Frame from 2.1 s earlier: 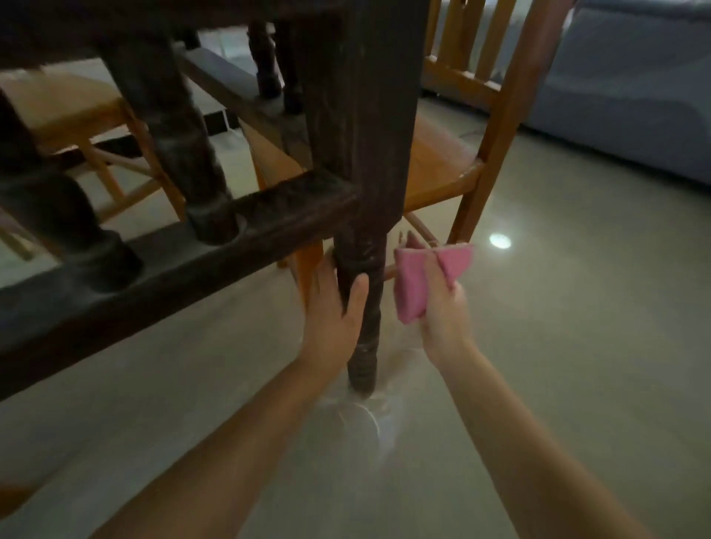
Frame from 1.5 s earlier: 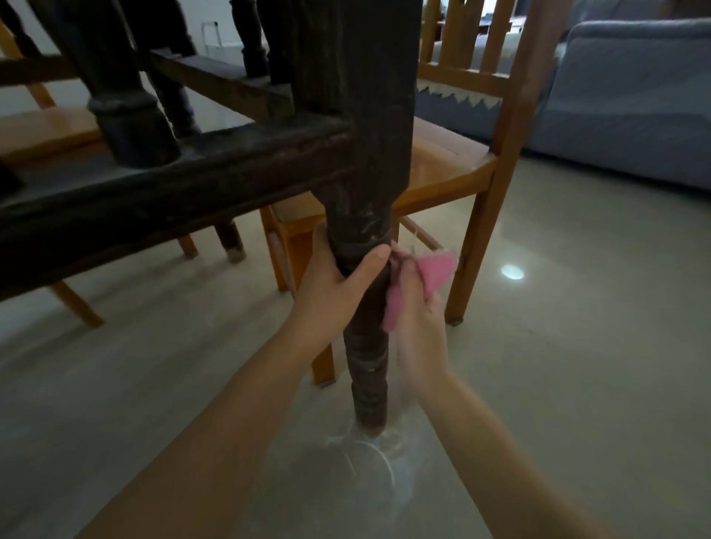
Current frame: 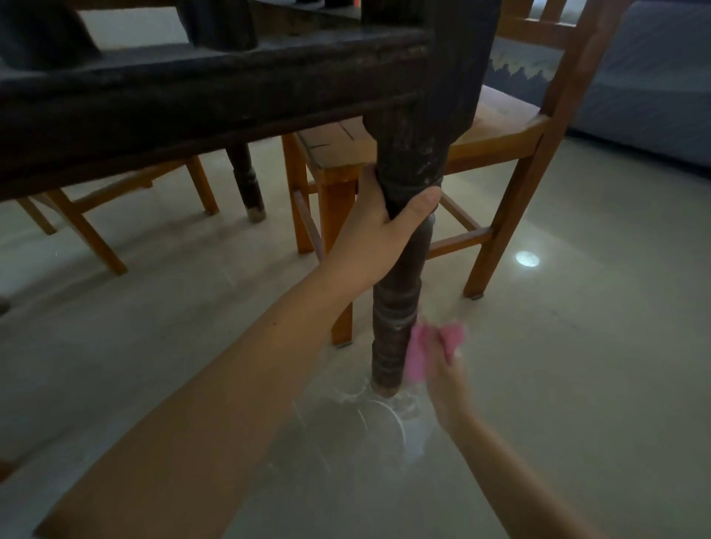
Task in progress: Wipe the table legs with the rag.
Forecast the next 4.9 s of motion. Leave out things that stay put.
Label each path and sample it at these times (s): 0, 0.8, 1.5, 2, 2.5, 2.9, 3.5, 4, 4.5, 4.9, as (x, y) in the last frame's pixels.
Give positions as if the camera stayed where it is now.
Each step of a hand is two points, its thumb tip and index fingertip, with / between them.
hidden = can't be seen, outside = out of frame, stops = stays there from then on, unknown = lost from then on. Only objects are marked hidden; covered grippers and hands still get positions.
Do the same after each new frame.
pink rag: (429, 348) (373, 346) (416, 355) (446, 283) (428, 248) (441, 282) (452, 289) hidden hidden hidden
left hand: (436, 180)/(402, 158) (427, 155)/(414, 178) (428, 156)/(417, 180) (425, 161)/(420, 158) (433, 154)/(406, 143) (422, 154)/(399, 146) (425, 155)/(394, 143) unknown
right hand: (421, 325)/(410, 338) (384, 375)/(367, 330) (413, 331)/(402, 333) (427, 265)/(414, 258) (429, 238)/(440, 210) (424, 260)/(407, 257) (465, 328)/(480, 317) unknown

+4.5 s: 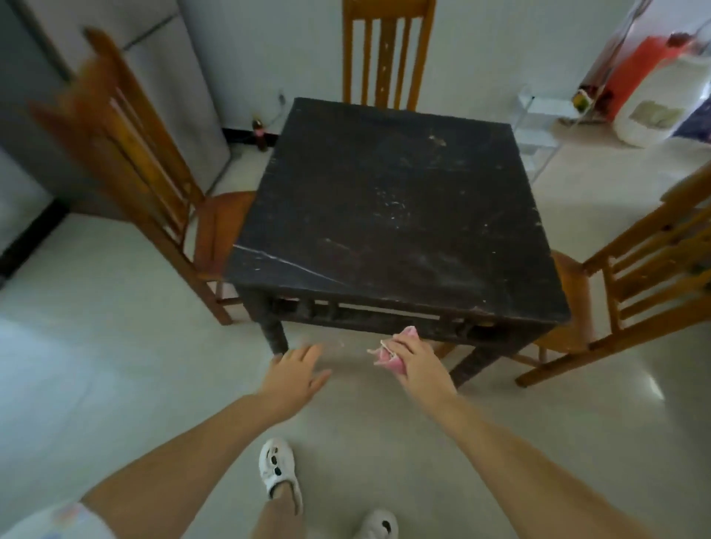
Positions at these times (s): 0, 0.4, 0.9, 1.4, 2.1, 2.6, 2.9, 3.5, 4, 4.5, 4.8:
pink rag: (396, 352) (251, 344) (181, 291) (181, 266) (248, 346) (272, 353) (279, 340) (279, 351) (264, 339) (286, 348) (288, 348)
left hand: (330, 366)/(324, 340) (174, 359)/(174, 335) (112, 290)/(124, 272) (151, 240)/(171, 232) (244, 307)/(258, 304) (271, 329)/(285, 312) (272, 329)/(279, 315) (274, 328)/(287, 312) stops
right hand: (387, 364)/(383, 337) (242, 359)/(242, 332) (171, 300)/(178, 280) (172, 266)/(185, 260) (251, 346)/(258, 343) (275, 347)/(275, 342) (282, 332)/(280, 327) (281, 342)/(284, 337) (255, 336)/(273, 333) (269, 368)/(289, 361) (276, 355)/(292, 348)

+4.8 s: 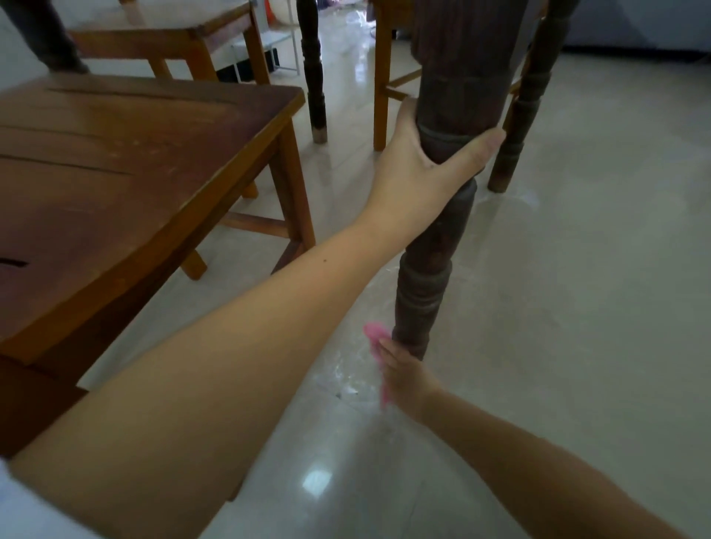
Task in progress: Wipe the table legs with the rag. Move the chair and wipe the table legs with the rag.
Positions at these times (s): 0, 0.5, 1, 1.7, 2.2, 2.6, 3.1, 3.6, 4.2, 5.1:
pink rag: (379, 349) (436, 349) (458, 306) (458, 311) (451, 328) (495, 227) (483, 250) (448, 344) hidden hidden
left hand: (490, 133)/(442, 94) (499, 127)/(451, 85) (496, 129)/(457, 92) (493, 131)/(452, 99) stops
right hand: (382, 381)/(381, 342) (443, 330)/(429, 326) (460, 285)/(436, 285) (455, 295)/(442, 289) (447, 310)/(438, 306) (476, 211)/(450, 210) (471, 236)/(447, 241) (446, 334)/(438, 342) unknown

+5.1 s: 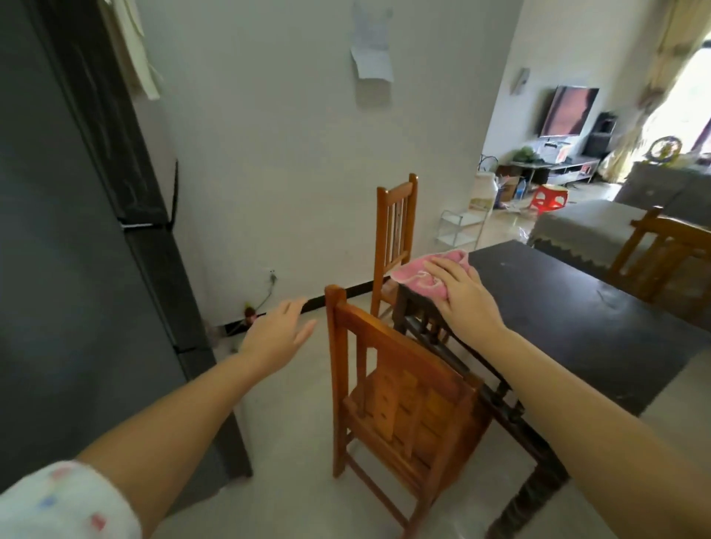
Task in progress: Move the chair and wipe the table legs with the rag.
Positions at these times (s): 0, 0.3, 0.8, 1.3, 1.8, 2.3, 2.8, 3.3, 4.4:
pink rag: (428, 275) (360, 265) (356, 241) (367, 248) (386, 251) (387, 263) (367, 310) (389, 346) (384, 365)
left hand: (314, 318)/(304, 294) (294, 280)/(288, 262) (321, 243)/(318, 236) (352, 248)/(353, 246) (380, 250)/(385, 249) (393, 249)/(401, 252) (383, 298)/(392, 302) (392, 325)/(405, 330) (398, 332)/(407, 330)
right hand: (430, 288)/(426, 262) (358, 276)/(357, 254) (351, 247)/(351, 235) (361, 248)/(367, 244) (379, 251)/(389, 249) (386, 261)/(392, 264) (368, 308)/(365, 314) (389, 340)/(396, 347) (384, 362)/(392, 370)

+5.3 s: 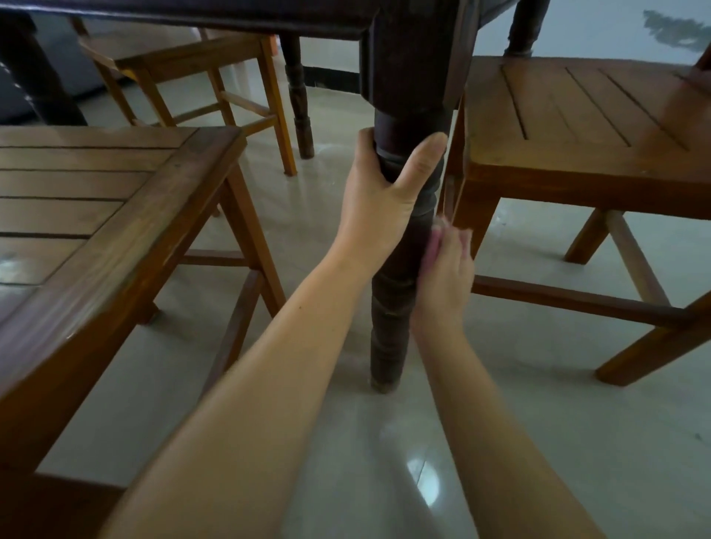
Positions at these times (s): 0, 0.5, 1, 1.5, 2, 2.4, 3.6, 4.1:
pink rag: (433, 247) (431, 286) (366, 331) (377, 327) (442, 340) (424, 291) (416, 301) hidden
left hand: (433, 147)/(395, 125) (430, 155)/(402, 140) (453, 140)/(402, 145) (445, 138)/(410, 146) (440, 150)/(407, 127) (443, 146)/(404, 127) (445, 124)/(398, 109) unknown
right hand: (444, 227)/(434, 218) (446, 287)/(439, 266) (371, 371)/(370, 351) (392, 366)/(373, 346) (466, 331)/(458, 317) (438, 281)/(426, 270) (428, 266)/(416, 290) unknown

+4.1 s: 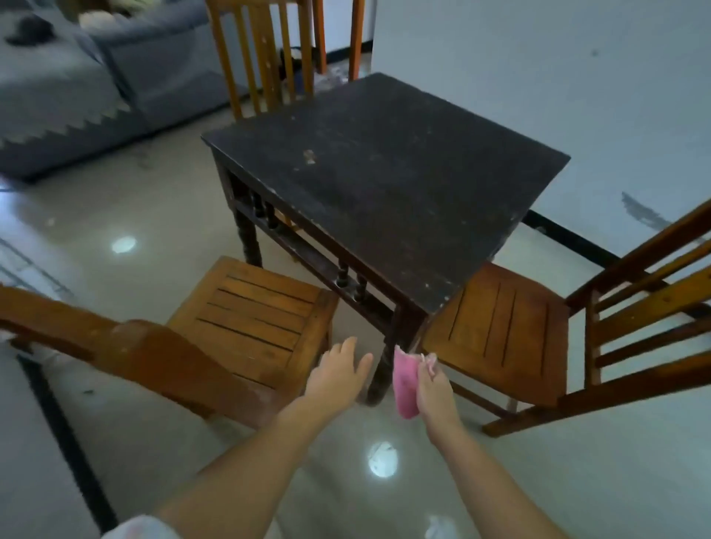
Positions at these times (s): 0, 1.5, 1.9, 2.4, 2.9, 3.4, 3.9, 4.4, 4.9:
pink rag: (409, 381) (80, 117) (118, 122) (138, 103) (210, 53) (224, 77) (202, 219) (243, 240) (251, 269)
left hand: (369, 351)/(355, 332) outside (73, 96)/(82, 100) (109, 77)/(119, 83) (197, 36)/(204, 45) (237, 76)/(240, 84) (228, 190)/(243, 196) (242, 219)/(258, 217) (242, 219)/(258, 215)
right hand: (427, 357)/(418, 364) (64, 86)/(72, 92) (113, 97)/(126, 97) (139, 77)/(156, 81) (215, 33)/(229, 31) (232, 61)/(242, 76) (197, 219)/(208, 229) (242, 234)/(253, 239) (260, 256)/(261, 274)

